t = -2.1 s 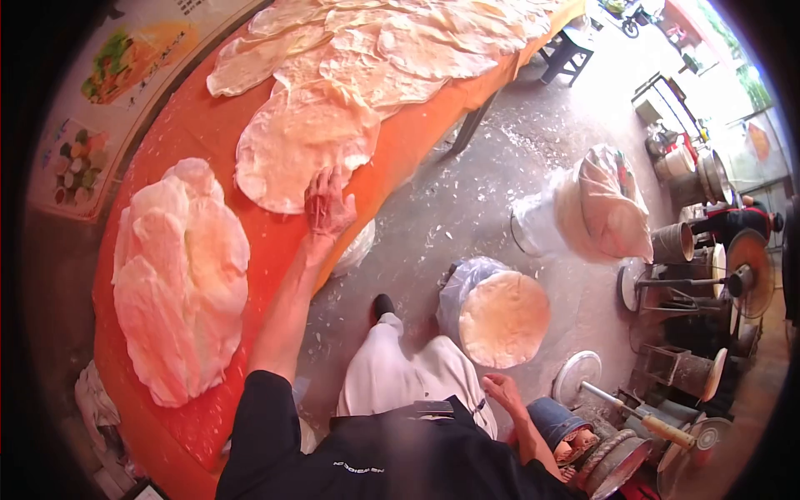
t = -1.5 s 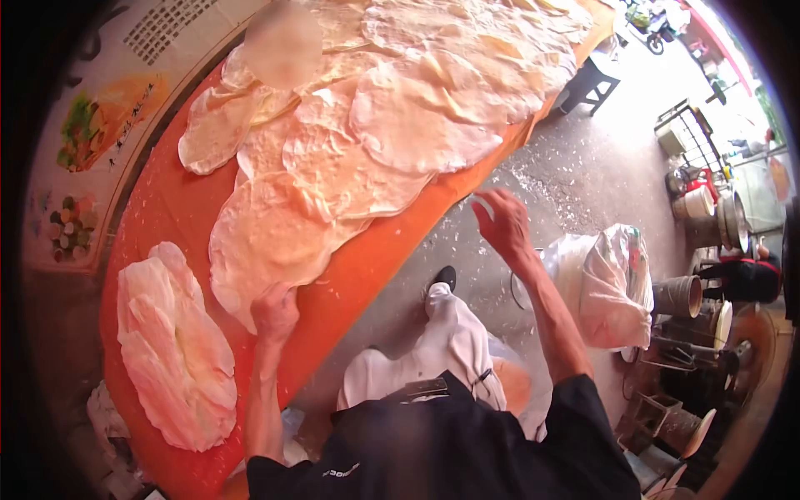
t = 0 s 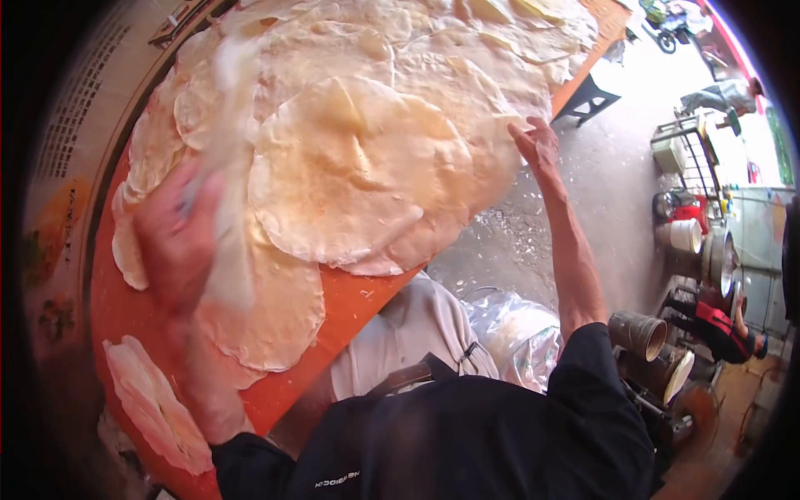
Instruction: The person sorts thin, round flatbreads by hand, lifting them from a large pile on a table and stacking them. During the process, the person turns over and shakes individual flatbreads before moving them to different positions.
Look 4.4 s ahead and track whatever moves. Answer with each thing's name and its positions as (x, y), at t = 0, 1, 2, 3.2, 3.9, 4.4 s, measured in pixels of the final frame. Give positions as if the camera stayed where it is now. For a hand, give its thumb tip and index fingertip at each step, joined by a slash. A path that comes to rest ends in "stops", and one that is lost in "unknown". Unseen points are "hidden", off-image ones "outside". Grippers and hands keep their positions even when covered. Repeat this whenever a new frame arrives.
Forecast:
thin round flatbread: (231, 175) (320, 140) hidden hidden hidden hidden
thin round flatbread: (481, 106) (545, 52) (342, 145) stops
thin round flatbread: hidden (247, 291) (240, 286) (255, 287) (228, 68) (373, 127)
left hand: (214, 176)/(212, 161) (260, 210)/(264, 203) (187, 296)/(183, 285) (202, 261)/(197, 249) (271, 124)/(276, 122) (396, 175)/(390, 161)
right hand: (510, 128)/(526, 124) outside (459, 168)/(465, 149) (459, 166)/(469, 148) (463, 167)/(475, 148) (540, 116)/(543, 127)

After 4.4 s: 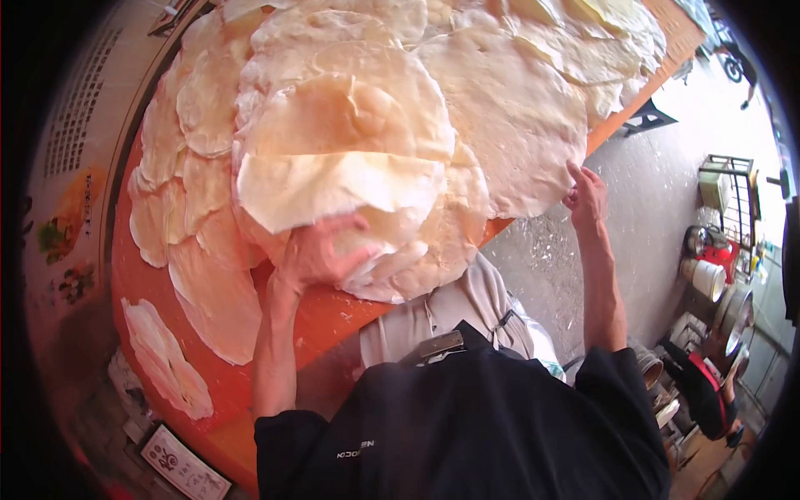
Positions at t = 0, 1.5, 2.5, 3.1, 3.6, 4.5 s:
thin round flatbread: (506, 121) (373, 136) hidden hidden hidden hidden
thin round flatbread: hidden (447, 251) (344, 170) (369, 155) (369, 155) hidden
thin round flatbread: (210, 100) (210, 100) (210, 100) (217, 99) (213, 99) (323, 136)
left hand: (362, 244)/(361, 223) (331, 294)/(324, 285) (224, 225)/(229, 221) (204, 142)/(206, 151) (199, 128)/(199, 133) (292, 213)/(287, 189)
right hand: (567, 158)/(570, 166) (460, 217)/(465, 220) (426, 116)/(435, 108) (506, 138)/(518, 128) stops

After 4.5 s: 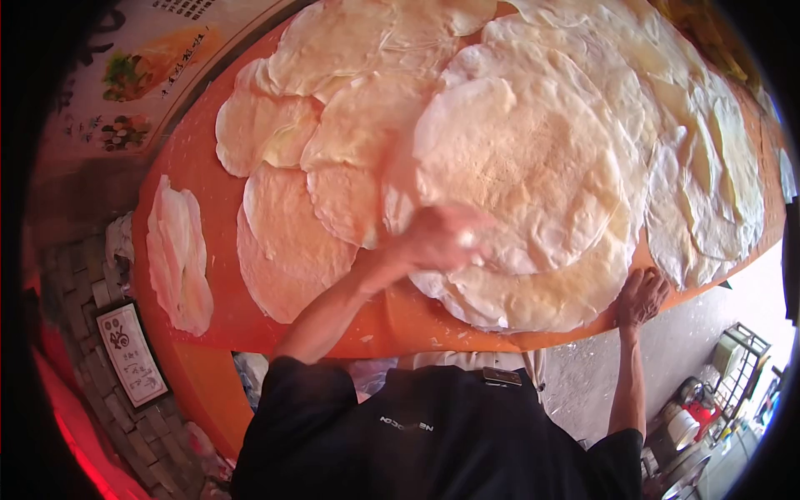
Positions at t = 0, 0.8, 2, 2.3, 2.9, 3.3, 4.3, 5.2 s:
thin round flatbread: (369, 125) (305, 101) (489, 176) (489, 176) (489, 176) hidden hidden hidden
thin round flatbread: hidden hidden (737, 169) (735, 161) (755, 157) (604, 215) (605, 215) hidden
thin round flatbread: hidden hidden (680, 224) (680, 224) (680, 224) (680, 224) (691, 215) (530, 228)
left hand: (483, 246)/(489, 219) (241, 57)/(243, 45) (551, 243)/(540, 199) (550, 242)/(538, 199) (533, 240)/(523, 205) (415, 249)/(413, 240) (575, 302)/(580, 285) (541, 301)/(529, 264)
right hand: (642, 271)/(653, 269) (644, 273)/(654, 270) (744, 179)/(742, 179) (705, 171)/(714, 167) (760, 194)/(764, 194) (636, 294)/(648, 271) (665, 258)/(674, 242) (619, 231)/(616, 212)

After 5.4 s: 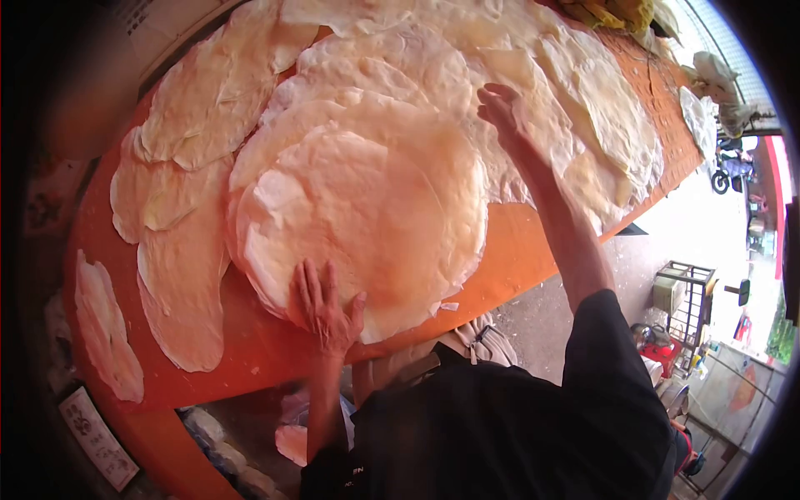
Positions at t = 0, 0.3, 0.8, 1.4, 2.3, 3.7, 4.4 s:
thin round flatbread: (419, 69) (404, 60) (383, 108) (356, 183) hidden hidden hidden
thin round flatbread: hidden hidden (495, 123) (494, 129) (360, 185) (360, 185) hidden
thin round flatbread: hidden hidden hidden (603, 98) (608, 121) (425, 107) (407, 156)
right hand: (478, 86)/(481, 87) (432, 58)/(441, 64) unknown

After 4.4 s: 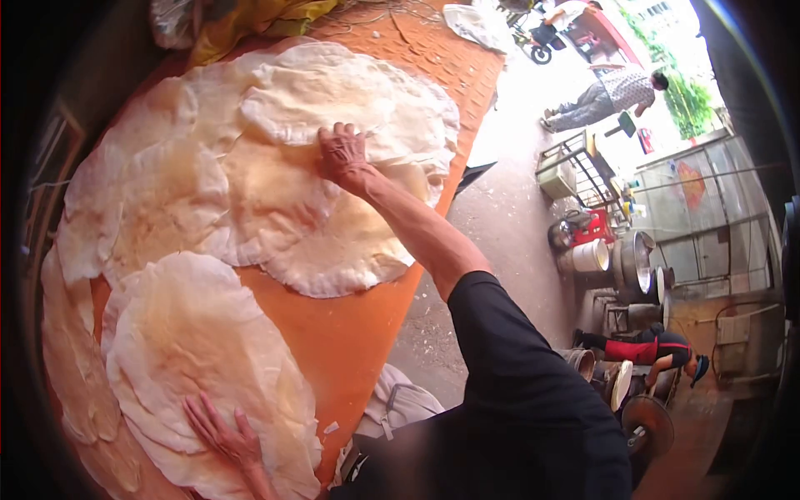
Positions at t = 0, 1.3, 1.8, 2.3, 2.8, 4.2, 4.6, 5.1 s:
thin round flatbread: hidden (260, 423) (200, 428) hidden hidden hidden hidden hidden
thin round flatbread: (328, 102) (247, 301) (340, 189) (194, 371) stops
thin round flatbread: hidden hidden hidden (264, 185) (264, 185) (280, 173) (344, 190) (332, 228)
left hand: (235, 409)/(200, 393) (223, 448)/(226, 417) (188, 486)/(176, 469) outside/(162, 499) (190, 407)/(158, 392) stops
right hand: (324, 153)/(325, 133) (228, 346)/(235, 343) (275, 111)/(265, 99) (260, 468)/(233, 450) (313, 248)/(316, 232) (321, 129)/(326, 131) (417, 178)/(427, 183) (401, 110)/(390, 105)

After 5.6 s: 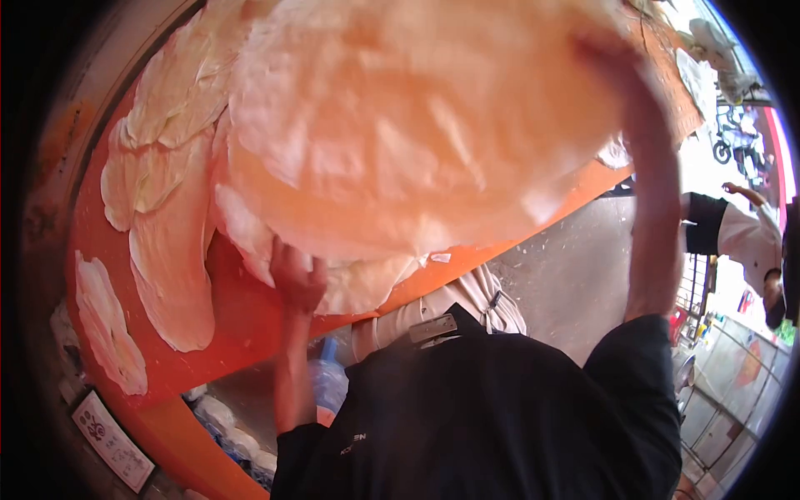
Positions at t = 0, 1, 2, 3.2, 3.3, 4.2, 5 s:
thin round flatbread: (425, 125) (450, 113) (450, 113) hidden hidden hidden hidden
thin round flatbread: hidden (596, 101) (569, 122) (364, 116) stops
thin round flatbread: hidden hidden hidden (545, 33) (545, 33) (560, 10) (559, 149)
left hand: (315, 245)/(305, 228) (396, 232)/(381, 185) (505, 182)/(490, 159) (317, 136)/(296, 102) (366, 137)/(348, 99) (377, 138)/(363, 103) (522, 126)/(525, 129)
right hand: (572, 52)/(563, 47) (584, 146)/(592, 139) (587, 155)/(593, 155) (574, 85)/(568, 87) (582, 65)/(575, 70) (612, 33)/(615, 28) (589, 222)/(593, 210)

